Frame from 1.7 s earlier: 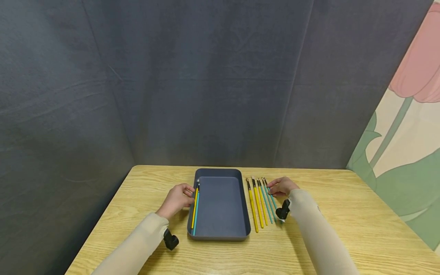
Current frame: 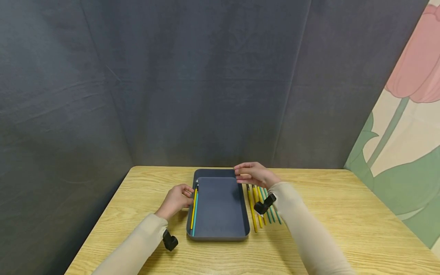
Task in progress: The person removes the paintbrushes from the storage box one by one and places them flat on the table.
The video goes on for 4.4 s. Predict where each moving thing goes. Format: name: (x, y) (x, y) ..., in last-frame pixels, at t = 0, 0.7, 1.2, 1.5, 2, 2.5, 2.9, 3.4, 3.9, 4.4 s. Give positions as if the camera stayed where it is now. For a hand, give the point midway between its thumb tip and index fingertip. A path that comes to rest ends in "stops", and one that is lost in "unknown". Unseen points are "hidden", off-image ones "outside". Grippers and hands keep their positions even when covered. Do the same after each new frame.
right hand: (240, 170) (214, 177) (202, 189) (201, 193) (202, 197) (201, 199) (203, 198) (203, 199) (203, 199) (204, 195)

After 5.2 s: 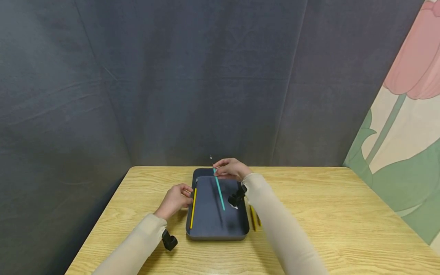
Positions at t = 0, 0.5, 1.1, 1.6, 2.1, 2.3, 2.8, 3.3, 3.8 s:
teal paintbrush: (218, 184) (241, 180) (269, 189) (275, 197) stops
right hand: (220, 170) (244, 167) (272, 177) (277, 185) (276, 188) (276, 189) stops

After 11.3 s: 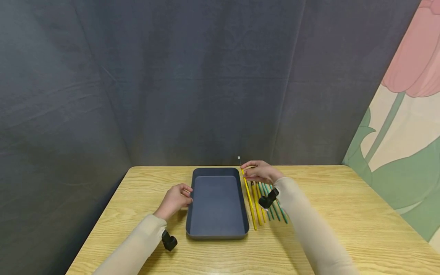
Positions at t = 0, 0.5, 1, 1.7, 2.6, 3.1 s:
thin yellow paintbrush: (245, 181) (275, 185) (283, 195) stops
right hand: (248, 172) (276, 174) (284, 184) (282, 189) stops

